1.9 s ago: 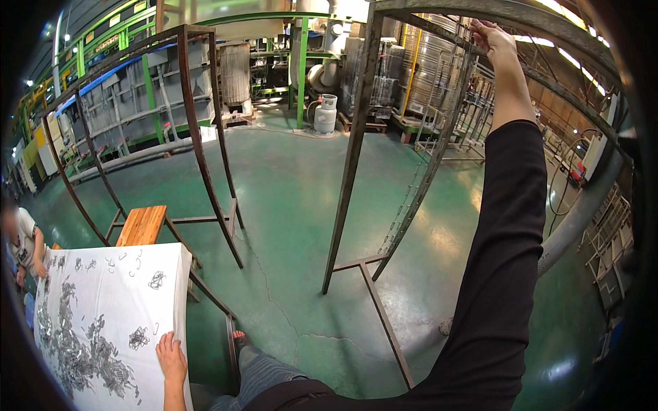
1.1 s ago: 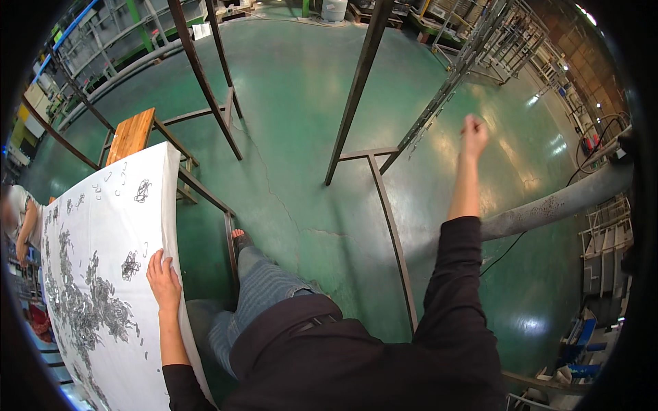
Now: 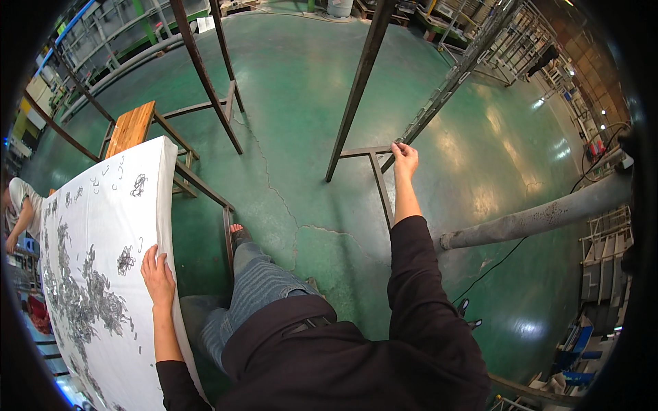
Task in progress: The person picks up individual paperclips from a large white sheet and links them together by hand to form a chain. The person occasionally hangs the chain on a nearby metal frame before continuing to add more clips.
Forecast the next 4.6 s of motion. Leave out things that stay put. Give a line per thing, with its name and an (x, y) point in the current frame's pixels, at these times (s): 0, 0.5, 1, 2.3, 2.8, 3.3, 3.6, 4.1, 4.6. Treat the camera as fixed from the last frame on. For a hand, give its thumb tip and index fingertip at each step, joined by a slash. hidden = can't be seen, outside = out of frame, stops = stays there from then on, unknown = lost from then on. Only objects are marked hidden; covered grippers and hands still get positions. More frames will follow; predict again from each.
long chain of metal clips and hooks: (442, 90) (449, 109) (449, 109) hidden hidden hidden hidden hidden hidden
short chain of metal clips and hooks: hidden (413, 154) (420, 163) (168, 261) (126, 279) (105, 289) (117, 308) (178, 311) (191, 311)
C-shaped wire hook: (141, 245) (141, 245) (141, 245) (141, 245) (141, 245) (141, 245) (162, 236) hidden hidden
right hand: (391, 144)/(396, 144) (410, 151)/(414, 153) (421, 160)/(424, 160) (169, 252)/(166, 247) (131, 283)/(127, 277) (136, 257)/(129, 247) (164, 234)/(162, 230) (137, 247)/(131, 231) (129, 236)/(121, 241)

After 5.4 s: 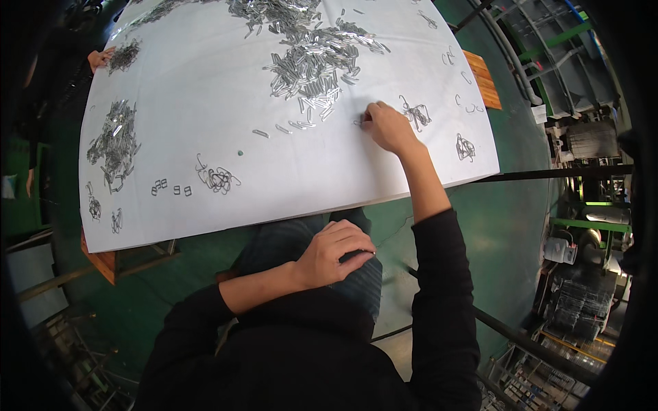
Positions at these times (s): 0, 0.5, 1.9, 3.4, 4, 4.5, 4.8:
short chain of metal clips and hooks: (374, 253) (377, 243) (380, 241) (373, 225) (362, 219) (364, 225) (373, 225)
C-shaped wire hook: (359, 121) (403, 225) hidden hidden hidden hidden hidden
C-shaped wire hook: hidden hidden hidden (391, 133) (396, 190) (385, 222) hidden
left hand: (367, 256)/(370, 250) (374, 246)/(378, 242) (254, 138)/(263, 128) (371, 229)/(377, 223) (363, 224)/(369, 215) (372, 228)/(377, 211) (311, 129)/(307, 120)
right hand: (365, 124)/(369, 120) (401, 232)/(400, 230) (390, 247)/(393, 246) (396, 136)/(399, 136) (399, 198)/(393, 200) (392, 221)/(391, 219) (391, 227)/(391, 226)

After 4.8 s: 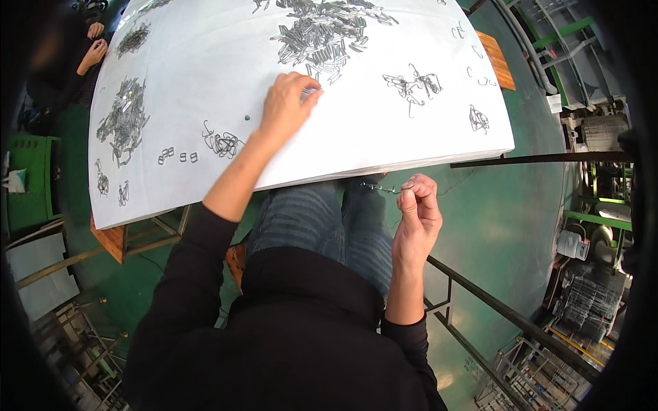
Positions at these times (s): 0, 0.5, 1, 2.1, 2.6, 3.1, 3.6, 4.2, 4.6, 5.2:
short chain of metal clips and hooks: (382, 188) (375, 192) (394, 182) (372, 179) (378, 186) (383, 191) (376, 180) (374, 171) (363, 176) (372, 184)
silver oblong clip: (311, 90) (338, 94) (405, 170) hidden hidden hidden hidden hidden hidden hidden
C-shaped wire hook: hidden hidden hidden (404, 164) (401, 184) hidden hidden hidden hidden hidden
silver oblong clip: hidden hidden (307, 97) (307, 97) (307, 97) (309, 102) (398, 156) hidden hidden hidden
C-shaped wire hook: hidden hidden hidden hidden hidden hidden (424, 102) (418, 103) (406, 126) (400, 181)
left hand: (319, 95)/(316, 88) (335, 101)/(338, 94) (395, 174)/(397, 169) (377, 183)/(385, 174) (388, 192)/(395, 171) (307, 106)/(304, 100) (388, 162)/(387, 157) (381, 175)/(382, 169) (372, 181)/(374, 176) (379, 186)/(387, 173)
right hand: (402, 191)/(402, 189) (389, 190)/(391, 188) (388, 187)/(392, 185) (408, 169)/(403, 168) (408, 185)/(411, 183) (402, 193)/(405, 193) (385, 180)/(389, 178) (416, 109)/(418, 107) (407, 128)/(400, 133) (404, 179)/(403, 178)

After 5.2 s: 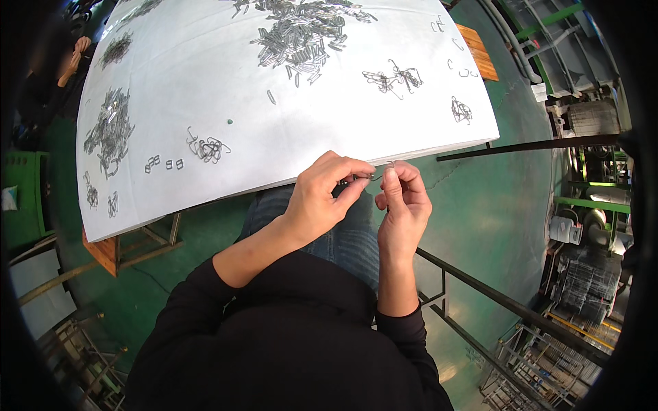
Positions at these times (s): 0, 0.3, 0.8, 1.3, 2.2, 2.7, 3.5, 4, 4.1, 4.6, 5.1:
short chain of metal clips and hooks: (356, 180) (355, 181) (360, 182) (368, 176) (355, 178) (353, 178) (354, 180) (365, 181) (362, 181) (353, 174) (366, 165)
silver oblong clip: (271, 97) (271, 97) (268, 105) (377, 156) hidden hidden hidden hidden hidden hidden hidden
C-shaped wire hook: hidden hidden hidden hidden (382, 111) (385, 162) hidden hidden hidden hidden hidden
silver oblong clip: hidden hidden hidden hidden hidden hidden hidden (316, 72) (327, 83) (369, 141) (378, 160)
left hand: (363, 182)/(370, 168) (315, 135)/(316, 118) (259, 106)/(264, 100) (370, 163)/(370, 158) (362, 183)/(367, 174) (359, 181)/(365, 172) (324, 108)/(321, 97) (311, 81)/(312, 75) (319, 91)/(319, 87) (362, 147)/(365, 144) (368, 170)/(369, 161)
right hand: (388, 173)/(386, 173) (392, 178)/(395, 176) (383, 182)/(386, 181) (371, 179)/(378, 177) (383, 114)/(386, 114) (387, 171)/(382, 167) (386, 181)/(390, 178) (381, 184)/(384, 181) (377, 180)/(380, 178) (365, 172)/(369, 170) (383, 170)/(394, 155)

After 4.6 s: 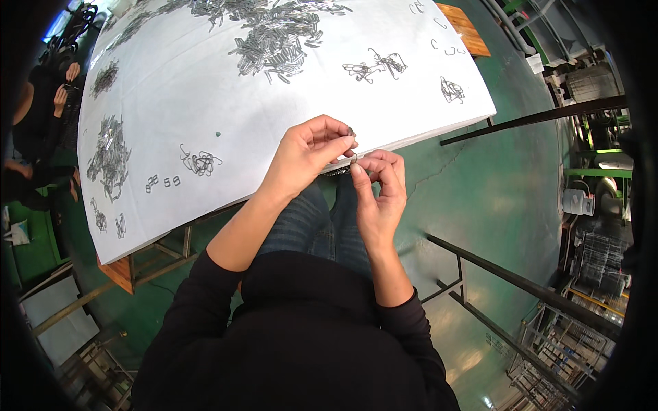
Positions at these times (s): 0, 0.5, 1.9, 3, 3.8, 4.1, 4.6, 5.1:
short chain of metal clips and hooks: (340, 170) (351, 159) (353, 199) (351, 190) (347, 187) (355, 178) (343, 171) (348, 179)
tangled bunch of wire hooks: (375, 67) (375, 67) (363, 84) stops
silver oblong clip: (353, 135) (363, 153) hidden hidden hidden hidden hidden hidden
silver oblong clip: hidden hidden hidden hidden (312, 101) (363, 156) hidden hidden
left hand: (347, 141)/(349, 138) (354, 164)/(354, 154) (361, 202)/(362, 196) (360, 196)/(360, 187) (308, 108)/(305, 95) (361, 166)/(357, 157) (355, 175)/(353, 167) (356, 183)/(359, 173)
right hand: (353, 166)/(356, 163) (373, 162)/(382, 145) (346, 79)/(349, 76) (370, 188)/(373, 187) (360, 190)/(366, 188) (356, 184)/(362, 183) (384, 111)/(382, 108) (377, 122)/(378, 120)

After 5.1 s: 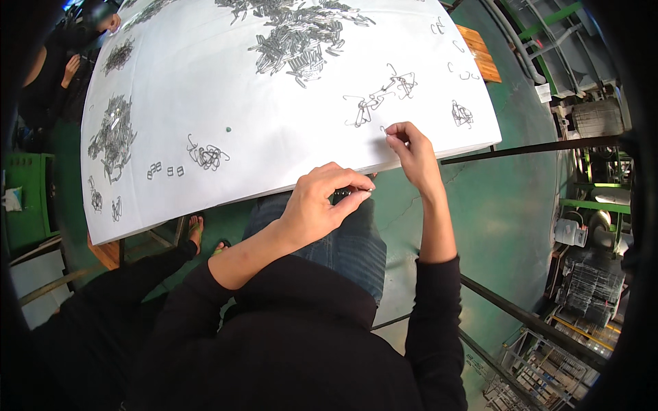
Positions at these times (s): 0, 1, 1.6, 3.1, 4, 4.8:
silver oblong clip: hidden (303, 81) (349, 127) hidden hidden hidden
left hand: (362, 196)/(367, 187) (300, 91)/(302, 81) (339, 134)/(340, 130) (369, 196)/(371, 188) (315, 110)/(314, 95) (307, 65)/(310, 60)
right hand: (387, 137)/(388, 135) (383, 194)/(387, 193) (364, 191)/(370, 188) (385, 129)/(387, 130) (386, 190)/(391, 187) (370, 189)/(376, 190)

